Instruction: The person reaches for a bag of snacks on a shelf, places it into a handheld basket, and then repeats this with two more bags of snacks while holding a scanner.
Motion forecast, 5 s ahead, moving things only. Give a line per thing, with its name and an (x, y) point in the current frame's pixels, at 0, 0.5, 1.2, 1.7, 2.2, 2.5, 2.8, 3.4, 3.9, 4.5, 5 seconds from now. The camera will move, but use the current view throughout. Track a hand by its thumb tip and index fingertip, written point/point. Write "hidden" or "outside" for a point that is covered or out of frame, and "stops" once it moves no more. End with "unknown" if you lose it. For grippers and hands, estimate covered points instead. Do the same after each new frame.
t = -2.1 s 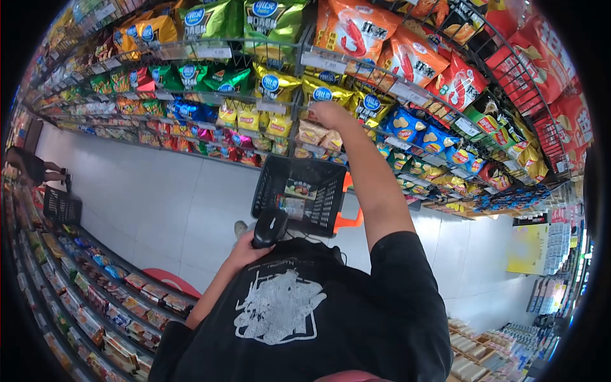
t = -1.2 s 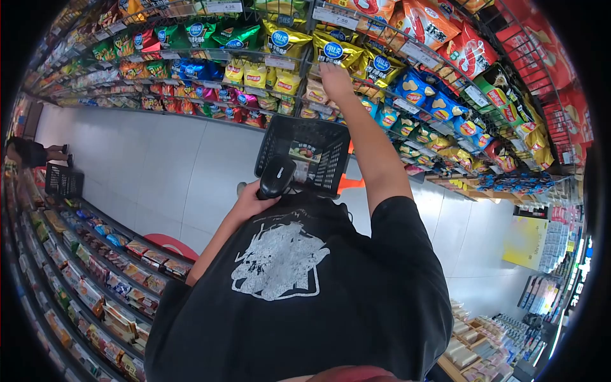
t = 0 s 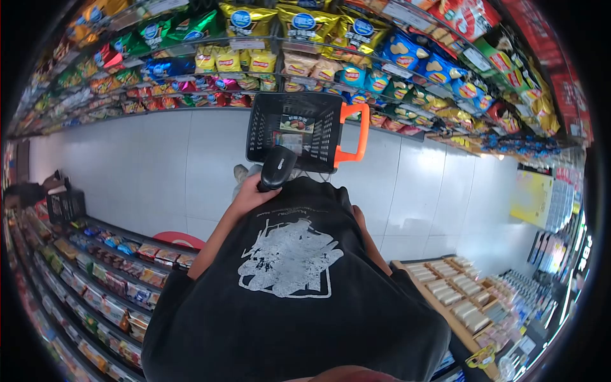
black handheld barcode scanner: (277, 167) (287, 166) (243, 150) (217, 143) (212, 139) (212, 137) (209, 134) (204, 131) (226, 133) (236, 147) (244, 176)
left hand: (279, 191)/(278, 179) (285, 190)/(284, 181) (243, 175)/(244, 163) (219, 167)/(220, 157) (213, 165)/(215, 156) (213, 162)/(214, 152) (209, 159)/(212, 148) (208, 156)/(210, 149) (228, 160)/(228, 152) (241, 173)/(239, 167) (257, 198)/(254, 192)

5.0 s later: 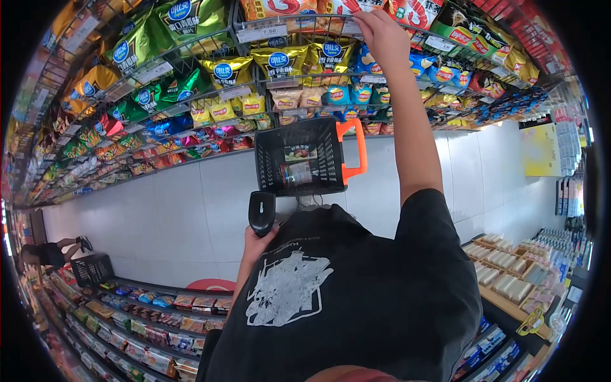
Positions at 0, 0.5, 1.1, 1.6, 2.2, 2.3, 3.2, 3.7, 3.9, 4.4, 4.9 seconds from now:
black handheld barcode scanner: (262, 212) (283, 206) (284, 201) (291, 199) (288, 194) (289, 194) (280, 195) (251, 194) (242, 189) (225, 188) (229, 186)
left hand: (277, 229)/(273, 225) (297, 224)/(293, 219) (296, 221)/(292, 216) (300, 219)/(296, 212) (299, 214)/(295, 207) (299, 214)/(295, 206) (290, 214)/(287, 208) (266, 212)/(262, 206) (255, 210)/(252, 203) (237, 209)/(234, 201) (240, 206)/(237, 199)
right hand: (357, 20)/(357, 15) (357, 13)/(359, 10) (386, 27)/(385, 19) (385, 26)/(384, 16) (386, 18)/(378, 16) (388, 19)/(378, 18) (303, 47)/(308, 42) (279, 20)/(279, 15) (271, 21)/(273, 16) (239, 29)/(243, 22) (278, 31)/(280, 17)

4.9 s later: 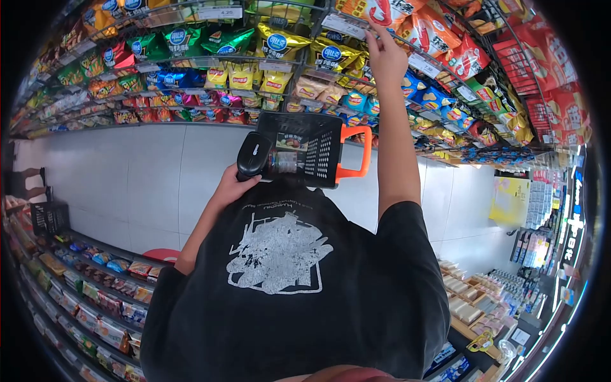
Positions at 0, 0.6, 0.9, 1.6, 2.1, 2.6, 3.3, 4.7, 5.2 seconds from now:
black handheld barcode scanner: (253, 155) (268, 157) (268, 168) (269, 166) (249, 173) (185, 188) (127, 199) (72, 146) (57, 132)
black shopping basket with orange handle: (300, 148) (300, 148) (300, 148) (302, 149) (296, 150) (276, 151) (221, 146) (155, 135) (135, 137)
left hand: (259, 178)/(257, 171) (273, 181)/(272, 171) (276, 191)/(274, 182) (282, 189)/(280, 184) (263, 193)/(259, 190) (197, 207)/(195, 202) (136, 215)/(135, 211) (74, 157)/(75, 151) (60, 141)/(61, 135)
right hand: (366, 34)/(373, 24) (372, 25)/(376, 26) (386, 46)/(382, 48) (364, 155)/(362, 157) (358, 151)/(357, 157) (340, 156)/(339, 161) (271, 141)/(269, 148) (174, 134)/(174, 139) (144, 133)/(143, 142)

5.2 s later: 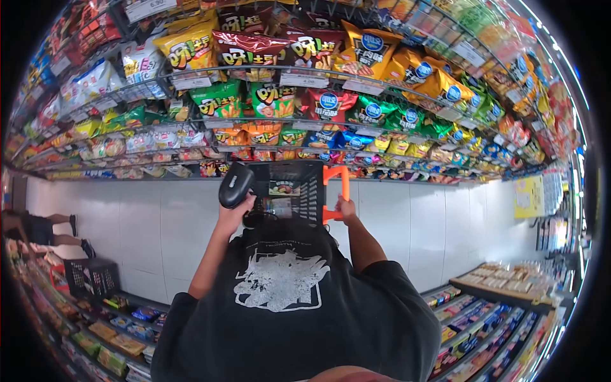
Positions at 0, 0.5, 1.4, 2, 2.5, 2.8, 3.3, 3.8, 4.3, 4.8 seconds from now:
black handheld barcode scanner: (236, 185) (231, 186) (228, 200) (216, 203) (229, 199) (215, 200) (208, 209) (211, 201) (220, 203) (222, 202)
black shopping basket with orange handle: (284, 195) (266, 192) (250, 195) (245, 197) (245, 197) (245, 199) (243, 200) (243, 200) (252, 197) (251, 196)
left hand: (251, 200)/(249, 192) (243, 205)/(242, 196) (233, 222)/(234, 215) (224, 221)/(224, 217) (235, 217)/(236, 209) (225, 220)/(225, 214) (216, 227)/(214, 227) (220, 218)/(221, 216) (228, 220)/(226, 220) (230, 220)/(229, 213)
right hand: (339, 194)/(338, 202) (312, 200)/(311, 204) (304, 203)/(307, 205) (300, 201)/(302, 203) (297, 208)/(300, 202) (299, 206)/(301, 201) stops

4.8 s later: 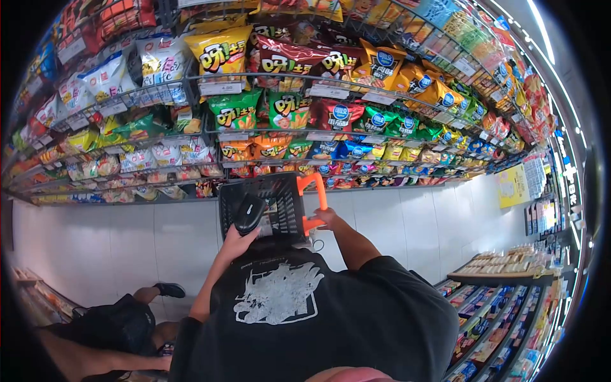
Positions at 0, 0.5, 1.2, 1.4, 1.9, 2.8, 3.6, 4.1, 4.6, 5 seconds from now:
black handheld barcode scanner: (249, 213) (246, 219) (255, 225) (252, 224) (243, 228) (232, 231) (240, 214) (229, 227) (225, 229) (234, 217)
black shopping basket with orange handle: (263, 209) (260, 212) (258, 213) (258, 213) (258, 213) (254, 214) (260, 214) (253, 214) stops
left hand: (259, 230)/(257, 224) (255, 237)/(252, 227) (263, 242)/(261, 233) (261, 240)/(259, 231) (252, 243)/(250, 233) (242, 249)/(241, 241) (251, 232)/(248, 224) (239, 245)/(237, 236) (236, 246)/(234, 238) (246, 234)/(244, 228)

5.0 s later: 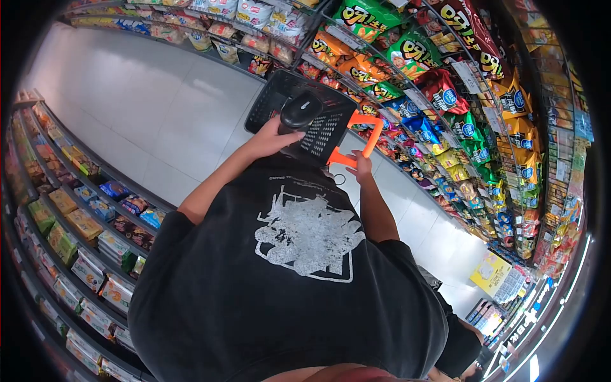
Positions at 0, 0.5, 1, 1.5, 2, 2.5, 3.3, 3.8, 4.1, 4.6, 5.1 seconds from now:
black handheld barcode scanner: (301, 111) (306, 104) (284, 115) (284, 126) (263, 150) (234, 159) (155, 140) (123, 86) (121, 69) (111, 62) (80, 59)
black shopping basket with orange handle: (301, 116) (302, 116) (293, 112) (283, 106) (291, 107) (277, 109) (258, 101) (222, 74) (202, 62) (176, 54) (157, 52)
left hand: (302, 136)/(302, 127) (305, 129)/(304, 123) (286, 138)/(286, 129) (291, 153)/(289, 144) (278, 170)/(274, 168) (245, 181)/(243, 174) (164, 156)/(163, 153) (122, 100)/(125, 90) (121, 83)/(124, 75) (105, 76)/(111, 67) (74, 72)/(79, 68)
right hand: (357, 151)/(353, 151) (365, 145)/(353, 152) (357, 138)/(346, 145) (332, 134)/(323, 139) (329, 133)/(322, 137) (329, 135)/(323, 137) (318, 126)/(315, 127) (273, 100)/(270, 103) (243, 86)/(240, 91) (211, 72)/(209, 75) (184, 62)/(186, 71)

